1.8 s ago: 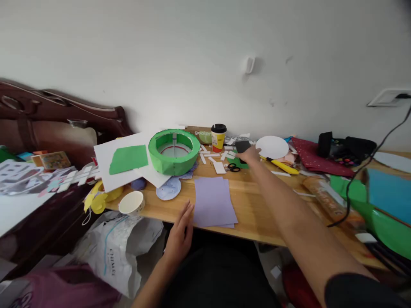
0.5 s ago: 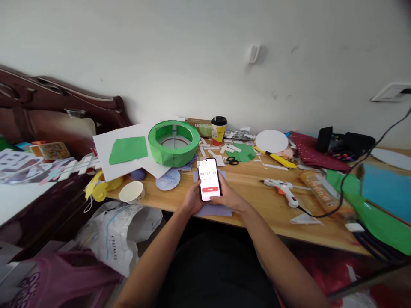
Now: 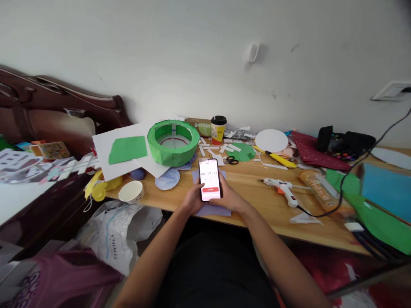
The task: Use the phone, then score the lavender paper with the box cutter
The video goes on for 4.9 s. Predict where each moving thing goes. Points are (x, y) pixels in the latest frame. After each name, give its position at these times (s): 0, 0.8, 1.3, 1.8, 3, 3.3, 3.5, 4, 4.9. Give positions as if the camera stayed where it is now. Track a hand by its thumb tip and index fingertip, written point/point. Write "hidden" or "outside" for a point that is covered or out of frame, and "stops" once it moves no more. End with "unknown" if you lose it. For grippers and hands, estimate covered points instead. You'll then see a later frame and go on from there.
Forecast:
left hand: (206, 185)/(206, 173) (209, 192)/(209, 174) (207, 200)/(209, 173) (207, 199)/(205, 171) (205, 193)/(204, 171) stops
right hand: (209, 201)/(214, 171) (217, 173)/(216, 171) (218, 169)/(214, 170) (216, 169)/(214, 170) (221, 172)/(217, 171) (217, 170)/(215, 172) (219, 169)/(216, 172) (220, 175)/(216, 171) (216, 176)/(216, 170)

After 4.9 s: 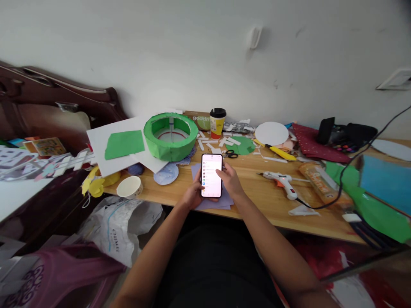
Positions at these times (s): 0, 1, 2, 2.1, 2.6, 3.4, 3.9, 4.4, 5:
left hand: (205, 189)/(203, 165) (205, 183)/(204, 166) stops
right hand: (215, 170)/(215, 165) (221, 172)/(216, 173) (216, 174)/(214, 173) (214, 176)/(214, 173) (212, 179)/(213, 172) (211, 179)/(214, 173) (211, 179)/(214, 173) (211, 179)/(214, 173) (216, 172)/(213, 172)

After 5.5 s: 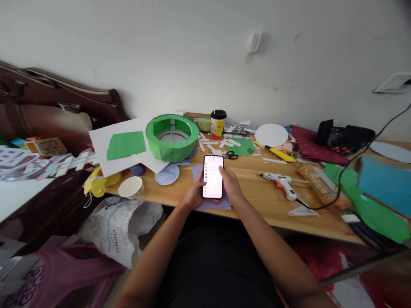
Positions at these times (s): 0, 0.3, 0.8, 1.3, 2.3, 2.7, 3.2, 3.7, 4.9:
right hand: (219, 168)/(216, 172) (215, 178)/(216, 173) (220, 169)/(215, 171) (214, 184)/(215, 168) (219, 184)/(216, 172) (218, 182)/(216, 172) (219, 182)/(217, 173) (219, 183)/(218, 173) (219, 185)/(217, 173)

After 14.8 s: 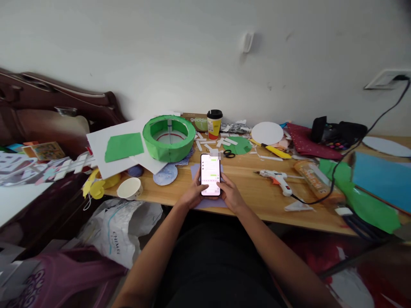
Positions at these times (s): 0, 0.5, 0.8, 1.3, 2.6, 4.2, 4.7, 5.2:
black smartphone: (211, 175) (210, 175) (211, 175) (212, 176) (212, 176) hidden hidden (272, 143)

